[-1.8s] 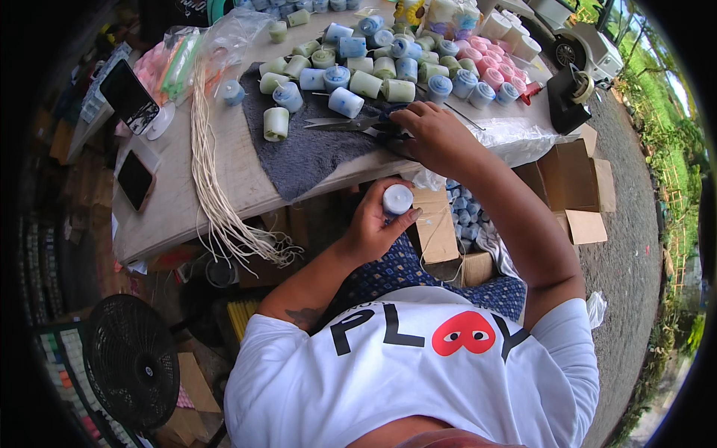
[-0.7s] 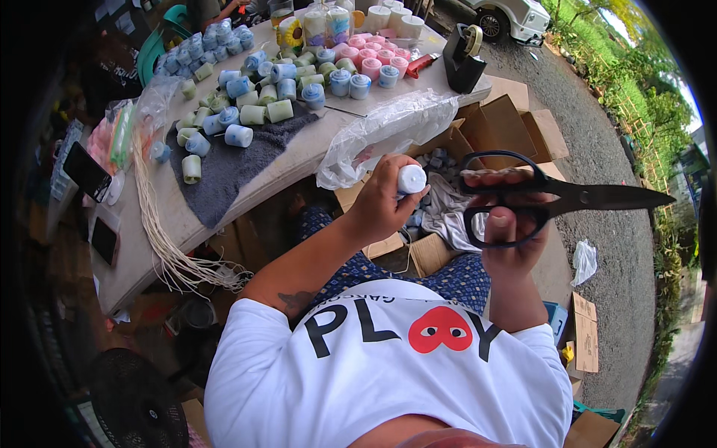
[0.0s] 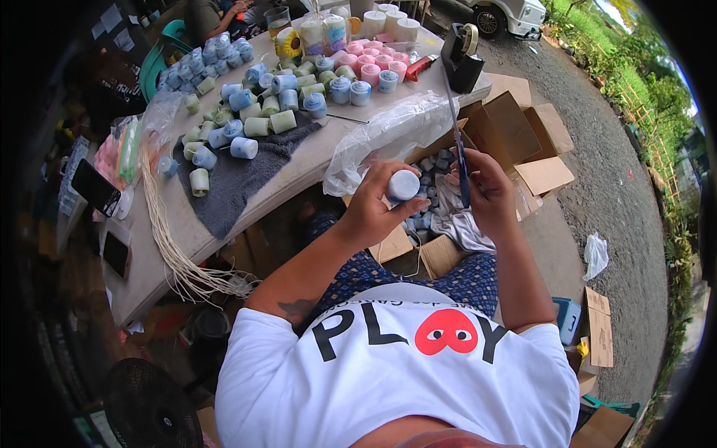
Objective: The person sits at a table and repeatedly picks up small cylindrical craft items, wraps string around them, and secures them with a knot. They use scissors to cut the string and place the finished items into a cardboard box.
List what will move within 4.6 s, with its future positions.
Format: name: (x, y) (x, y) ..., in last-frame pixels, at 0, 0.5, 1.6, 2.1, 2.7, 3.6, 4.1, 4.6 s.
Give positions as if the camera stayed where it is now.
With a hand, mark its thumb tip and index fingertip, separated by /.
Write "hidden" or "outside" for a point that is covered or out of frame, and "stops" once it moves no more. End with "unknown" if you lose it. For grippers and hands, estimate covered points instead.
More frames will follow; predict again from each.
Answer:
large scissors with dark blue handles: (458, 140) (274, 157) stops
white wick string: (417, 265) (417, 265) (391, 247) (532, 209) (563, 270) (492, 270) (431, 231) (433, 239)
small blue and white candle: (402, 187) (342, 216) (392, 177) (405, 186) (407, 173) hidden hidden hidden
left hand: (420, 208)/(410, 178) (347, 230)/(346, 203) (403, 188)/(392, 163) (414, 195)/(405, 181) (422, 185)/(411, 175) (421, 218)/(417, 210) (424, 208)/(429, 206) (420, 206)/(428, 210)
right hand: (450, 180)/(454, 153) (309, 144)/(305, 132) (418, 261)/(423, 247) (540, 218)/(533, 209) (620, 251)/(614, 229) (484, 233)/(476, 230) (441, 240)/(435, 242) (437, 245)/(438, 240)

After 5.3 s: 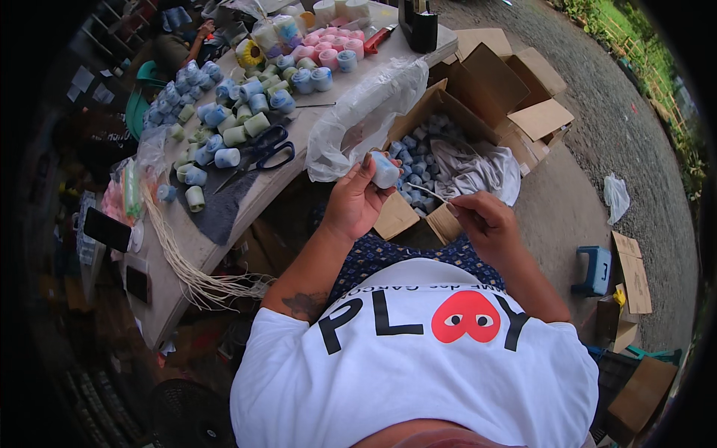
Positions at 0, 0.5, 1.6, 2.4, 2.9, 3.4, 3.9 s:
white wick string: (432, 195) (429, 198) (432, 199) (401, 179) (278, 193) (429, 151) (541, 173)
small blue marbled candle: (383, 170) (388, 177) (411, 184) (423, 187) (450, 164) hidden hidden
left hand: (364, 159)/(382, 153) (373, 169)/(389, 160) (411, 190)/(404, 167) (414, 188)/(414, 164) (68, 271)/(67, 253) (415, 121)/(426, 120) (430, 198)/(429, 185)
right hand: (455, 212)/(455, 204) (447, 214)/(445, 206) (440, 209)/(439, 201) (421, 214)/(433, 169) (458, 173)/(453, 152) (434, 160)/(416, 152) (593, 146)/(586, 132)

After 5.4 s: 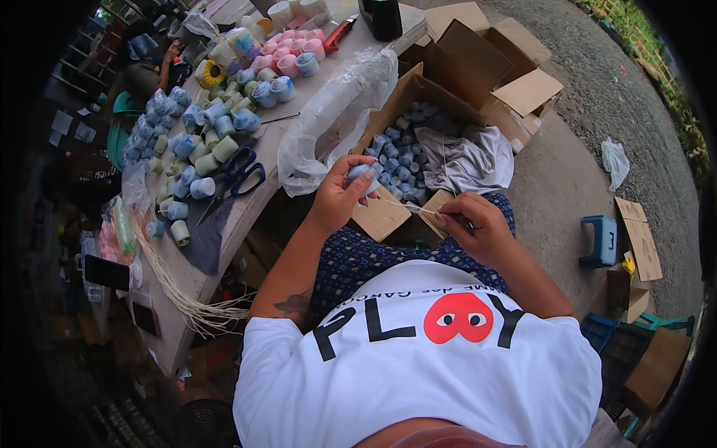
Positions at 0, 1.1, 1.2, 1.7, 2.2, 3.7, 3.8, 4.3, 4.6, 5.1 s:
white wick string: (419, 208) (416, 209) (414, 209) (384, 190) (358, 147) (426, 152) (424, 161) (428, 167) (429, 164) (428, 171)
small blue marbled candle: (361, 178) (381, 193) (390, 197) (398, 206) hidden hidden hidden hidden hidden hidden
left hand: (366, 175)/(368, 162) (370, 191)/(371, 166) (381, 196)/(372, 163) (372, 191)/(393, 174) (228, 234)/(242, 158) (358, 153)/(371, 144) (350, 158)/(367, 148) (353, 167)/(368, 153) (356, 166)/(369, 151) (361, 164)/(377, 152)
right hand: (443, 218)/(444, 213) (432, 219)/(433, 213) (427, 218)/(428, 212) (400, 222)/(410, 180) (449, 128)/(445, 108) (457, 159)/(456, 153) (455, 168)/(454, 160) (460, 177)/(457, 171) (460, 175)/(460, 167) (453, 181)/(452, 175)

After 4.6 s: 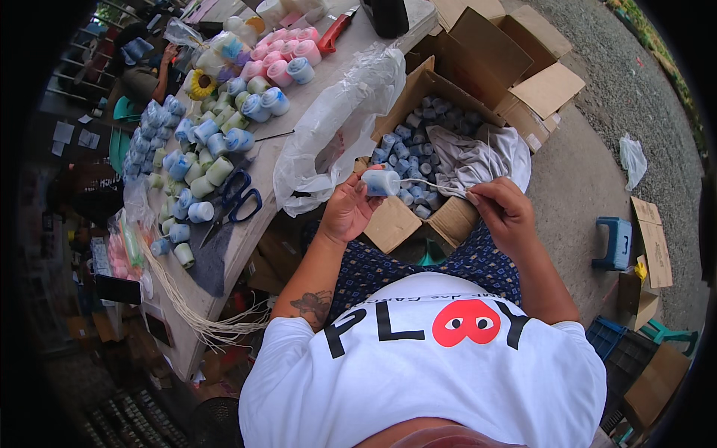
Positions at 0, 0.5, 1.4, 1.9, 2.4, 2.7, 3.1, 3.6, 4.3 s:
white wick string: (439, 187) (437, 195) (446, 194) (443, 195) (402, 190) (410, 216) (432, 160) (500, 140) (468, 146)
small blue marbled candle: (381, 183) (385, 182) (411, 190) (420, 193) (429, 200) (418, 209) hidden hidden hidden
small blue marbled candle: hidden hidden hidden hidden hidden hidden hidden (423, 170) (413, 147)
left hand: (359, 185)/(374, 165) (364, 184)/(382, 166) (388, 191)/(403, 168) (409, 203)/(409, 170) (418, 210)/(419, 178) (413, 217)/(418, 204) (408, 181)/(416, 176) (425, 174)/(419, 162) (409, 146)/(409, 139)
right hand: (472, 200)/(473, 191) (465, 206)/(464, 199) (459, 206)/(459, 197) (449, 204)/(450, 197) (448, 214)/(447, 186) (421, 224)/(418, 187) (451, 152)/(440, 134) (513, 163)/(507, 165) (498, 160)/(497, 157)

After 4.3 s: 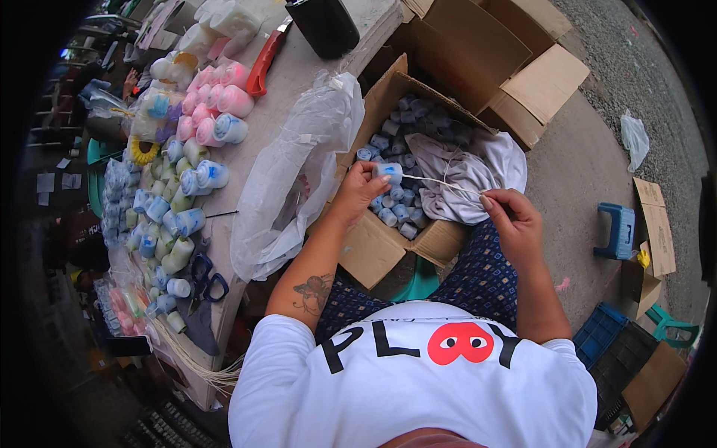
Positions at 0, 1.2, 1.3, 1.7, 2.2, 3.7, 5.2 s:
white wick string: (448, 185) (399, 256) (399, 256) (397, 250) (405, 257) (410, 258) (369, 261)
small blue marbled candle: (388, 174) (364, 196) (365, 198) (367, 199) (381, 201) (398, 207) (406, 216)
left hand: (382, 175)/(382, 162) (333, 227)/(342, 212) (332, 227)/(342, 212) (335, 228)/(343, 213) (360, 236)/(355, 214) (383, 262)/(374, 229) (395, 275)/(387, 238)
right hand: (485, 202)/(484, 196) (440, 269)/(442, 264) (439, 267)/(441, 263) (438, 263)/(441, 259) (427, 265)/(428, 262) (420, 264)/(422, 258) (418, 272)/(417, 265)

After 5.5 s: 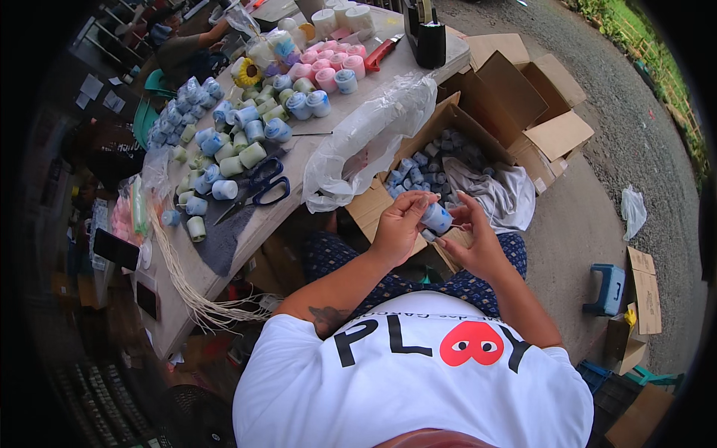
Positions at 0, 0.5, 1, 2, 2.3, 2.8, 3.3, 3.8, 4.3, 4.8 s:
white wick string: (429, 205) (447, 193) (426, 194) (527, 144) (529, 159) (450, 192) (440, 214) (445, 215) (454, 220) (443, 173)
small blue marbled candle: (437, 218) (455, 201) (473, 184) (473, 184) (473, 184) (473, 184) (473, 184) (473, 184) (473, 184) hidden
small blue marbled candle: hidden hidden hidden hidden hidden (403, 176) (399, 195) (417, 203) (436, 213) hidden
left hand: (424, 204)/(436, 197) (423, 211)/(432, 207) (368, 173)/(382, 179) (416, 205)/(419, 193) (422, 211)/(431, 207) (394, 170)/(408, 167) (381, 190)/(402, 189) (408, 201)/(416, 198) (424, 202)/(433, 194) (412, 183)/(424, 177)
right hand: (442, 238)/(452, 202) (465, 185)/(459, 157) (463, 207)/(461, 204) (529, 168)/(524, 159) (536, 178)/(532, 173) (477, 203)/(476, 198) (463, 225)/(462, 219) (460, 224)/(459, 217) (443, 232)/(454, 207) (467, 171)/(469, 147)

